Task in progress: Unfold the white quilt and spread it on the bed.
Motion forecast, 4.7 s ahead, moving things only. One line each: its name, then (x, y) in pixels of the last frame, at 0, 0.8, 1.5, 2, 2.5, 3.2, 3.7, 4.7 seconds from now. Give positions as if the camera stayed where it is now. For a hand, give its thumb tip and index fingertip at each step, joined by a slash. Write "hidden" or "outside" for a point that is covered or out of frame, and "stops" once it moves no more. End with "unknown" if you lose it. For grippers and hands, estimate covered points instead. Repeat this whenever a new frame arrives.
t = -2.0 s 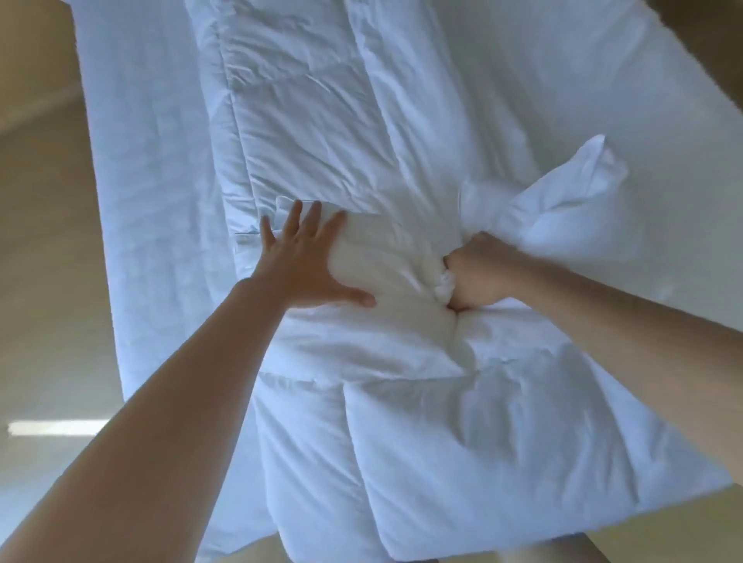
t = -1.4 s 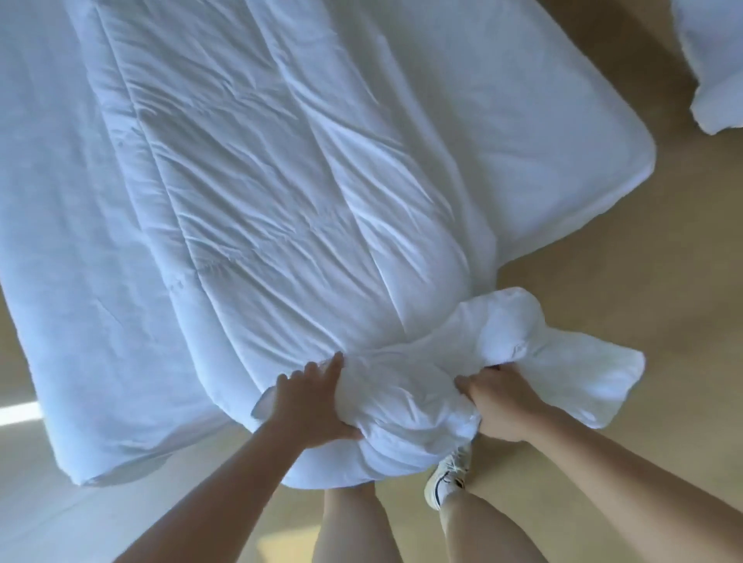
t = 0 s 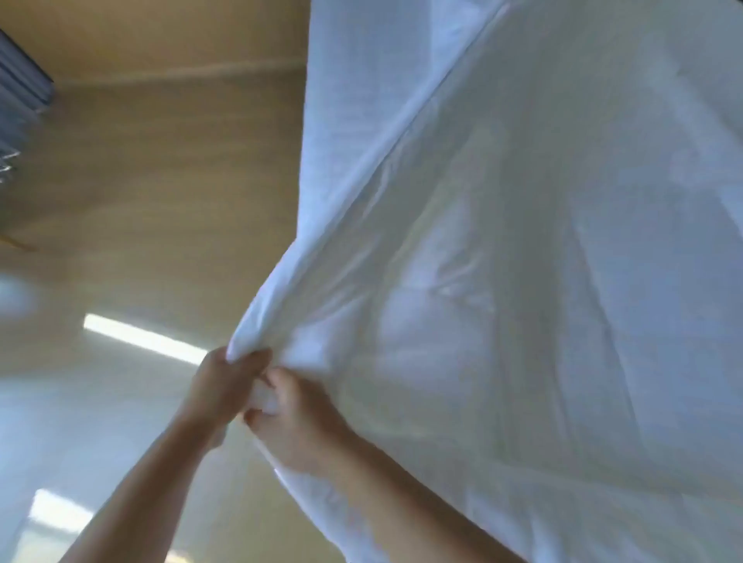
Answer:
white padded quilt: (511, 279) (390, 276) (557, 313) (715, 271) outside outside outside outside
left hand: (278, 357)/(272, 367) (343, 440)/(332, 398) (631, 453)/(609, 438) outside outside outside outside outside
right hand: (254, 402)/(256, 389) (462, 430)/(479, 409) (567, 365)/(587, 350) outside outside outside outside outside

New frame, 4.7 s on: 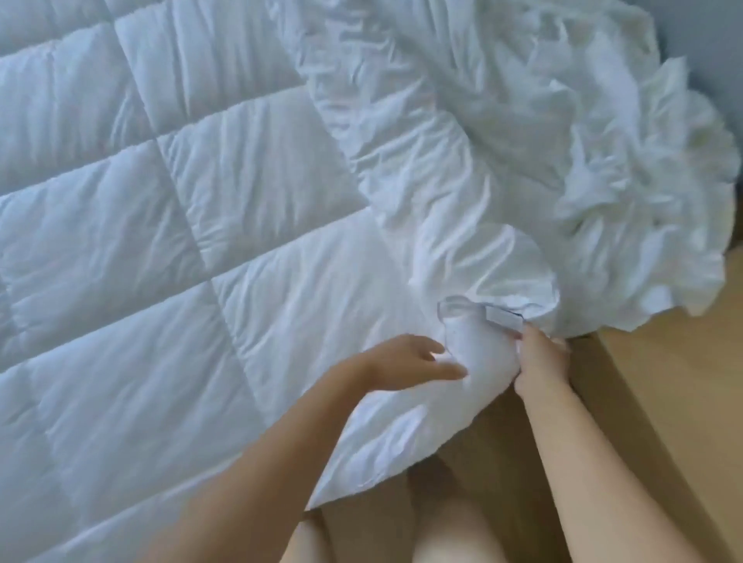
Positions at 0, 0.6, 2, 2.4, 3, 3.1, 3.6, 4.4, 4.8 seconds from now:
white padded quilt: (209, 255) (186, 149) outside outside (224, 56) (236, 81) (307, 169) (283, 211) (283, 211)
white duvet cover: (592, 163) (592, 163) (592, 163) (592, 163) (592, 163) (592, 163) (592, 163) (575, 21) (571, 68)
left hand: (466, 371)/(443, 355) (361, 176)/(339, 172) outside outside (365, 50)/(351, 38) (385, 99)/(370, 97) (467, 171)/(443, 157) (502, 67)/(511, 68) (537, 183)/(547, 186)
right hand: (514, 321)/(519, 319) (427, 162)/(433, 152) outside unknown

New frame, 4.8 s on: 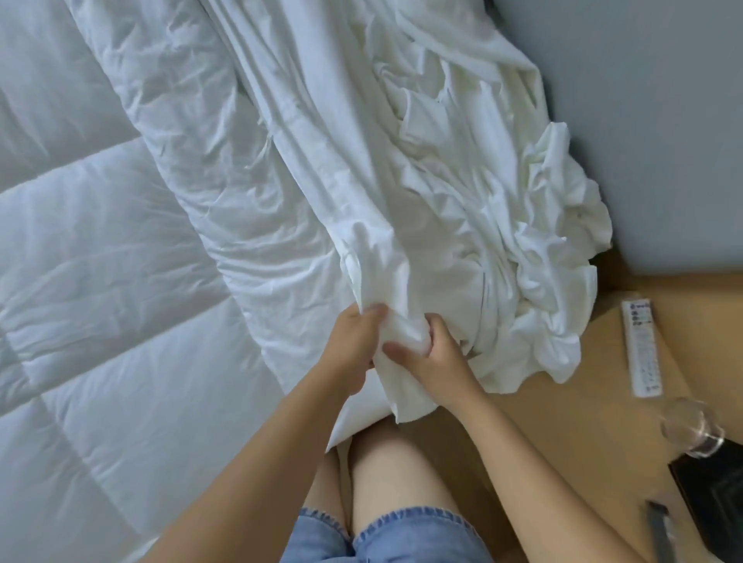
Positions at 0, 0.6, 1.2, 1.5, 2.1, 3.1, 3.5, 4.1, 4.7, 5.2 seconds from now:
white duvet cover: (430, 163) (427, 223) (424, 229) (437, 239) (487, 277) (376, 135) (384, 114) (375, 135) (344, 140) (339, 145)
left hand: (384, 308)/(398, 304) (426, 372)/(427, 381) (478, 514)/(469, 541) outside/(451, 554) (508, 502)/(513, 498) (431, 455)/(427, 393) (471, 439)/(454, 426) (414, 388)/(413, 429) (400, 446)/(449, 442) (437, 522)/(418, 414)
right hand: (382, 338)/(401, 325) (373, 444)/(386, 411) (449, 449)/(435, 450) (513, 433)/(495, 442) (561, 526)/(545, 538) (400, 406)/(395, 419) (490, 376)/(479, 409) (329, 477)/(333, 514) (442, 420)/(424, 433) (470, 413)/(455, 436)

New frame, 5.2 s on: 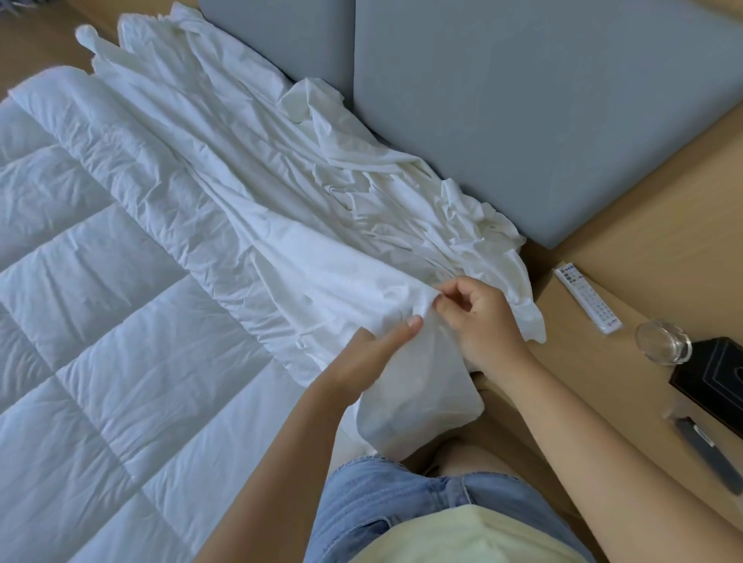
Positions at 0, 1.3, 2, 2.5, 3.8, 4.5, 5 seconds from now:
white duvet cover: (325, 209) (329, 210) (345, 209) (357, 231) (364, 224) (402, 234) (414, 245)
left hand: (422, 316)/(417, 331) (370, 284)/(389, 301) (450, 327)/(449, 310) (400, 348)/(409, 334) (430, 288)/(433, 301) (473, 329)/(465, 316) (409, 301)/(431, 313)
right hand: (431, 294)/(429, 308) (411, 324)/(405, 332) (413, 304)/(412, 305) (416, 329)/(432, 327) (387, 356)/(389, 334) (420, 270)/(431, 283) (422, 301)/(421, 301)

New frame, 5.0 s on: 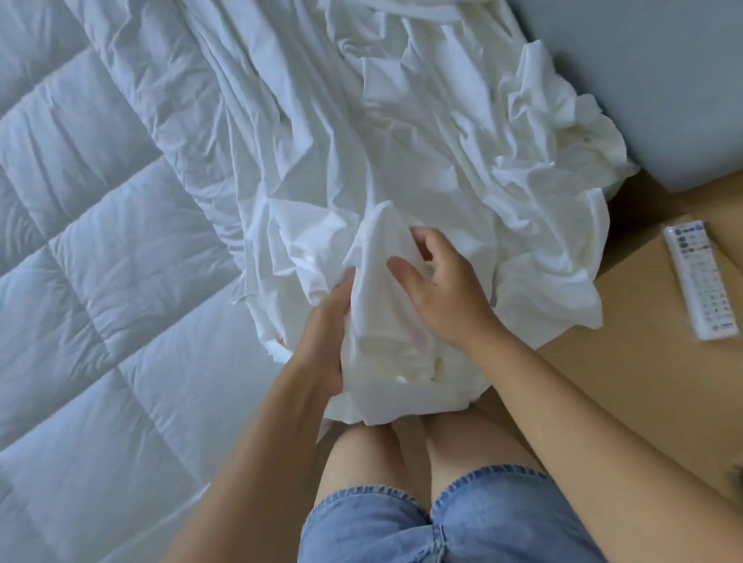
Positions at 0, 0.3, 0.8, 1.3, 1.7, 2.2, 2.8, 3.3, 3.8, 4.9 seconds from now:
white duvet cover: (395, 168) (407, 151) (419, 147) (441, 142) (457, 140) (451, 152) (432, 161) (438, 160) (444, 145) (455, 129)
left hand: (360, 262)/(396, 282) (435, 321)/(435, 317) (442, 295)/(460, 304) (454, 303)/(464, 311) (480, 330)/(491, 294) (477, 313)/(487, 332) (443, 285)/(479, 303) (446, 297)/(460, 295) (464, 348)/(460, 344) (462, 269)/(490, 289)
right hand: (390, 260)/(391, 258) (390, 192)/(396, 210) (423, 284)/(425, 306) (460, 284)/(443, 294) (434, 241)/(425, 242) (470, 278)/(463, 299) (440, 313)/(426, 313) (429, 285)/(417, 301) (420, 254)/(437, 281) (458, 279)/(460, 298)

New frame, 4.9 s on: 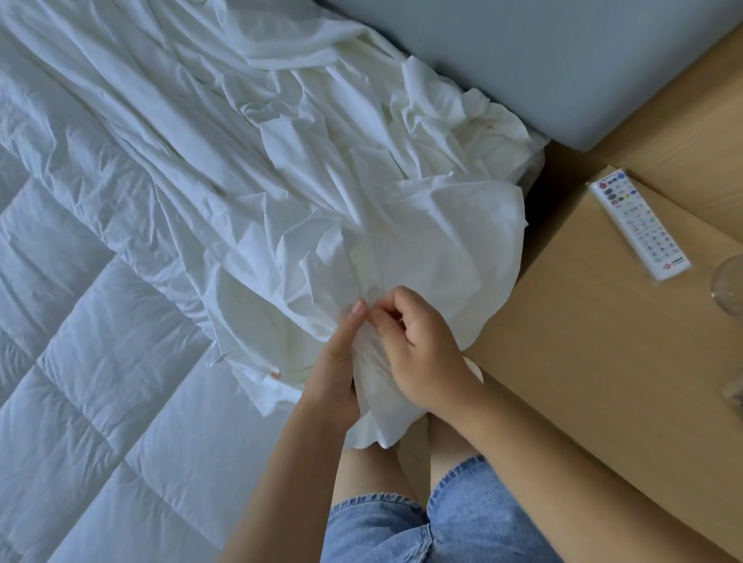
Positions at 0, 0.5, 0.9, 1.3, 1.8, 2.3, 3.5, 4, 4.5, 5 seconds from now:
white duvet cover: (313, 180) (309, 188) (307, 189) (307, 194) (302, 187) (303, 173) (315, 189) (339, 225) (321, 209) (313, 174)
left hand: (364, 298)/(396, 308) (351, 318)/(371, 307) (345, 308)/(364, 321) (344, 337)/(341, 345) (325, 331)/(341, 316) (353, 281)/(379, 288) (442, 297)/(431, 279) (389, 326)/(389, 299) (351, 288)/(365, 281) (358, 253)/(378, 240)
right hand: (364, 308)/(370, 325) (365, 301)/(380, 255) (341, 362)/(359, 383) (356, 302)/(370, 275) (333, 303)/(341, 316) (375, 272)/(380, 301) (370, 285)/(377, 278) (420, 297)/(423, 293) (400, 268)/(402, 268) (395, 259)/(411, 230)

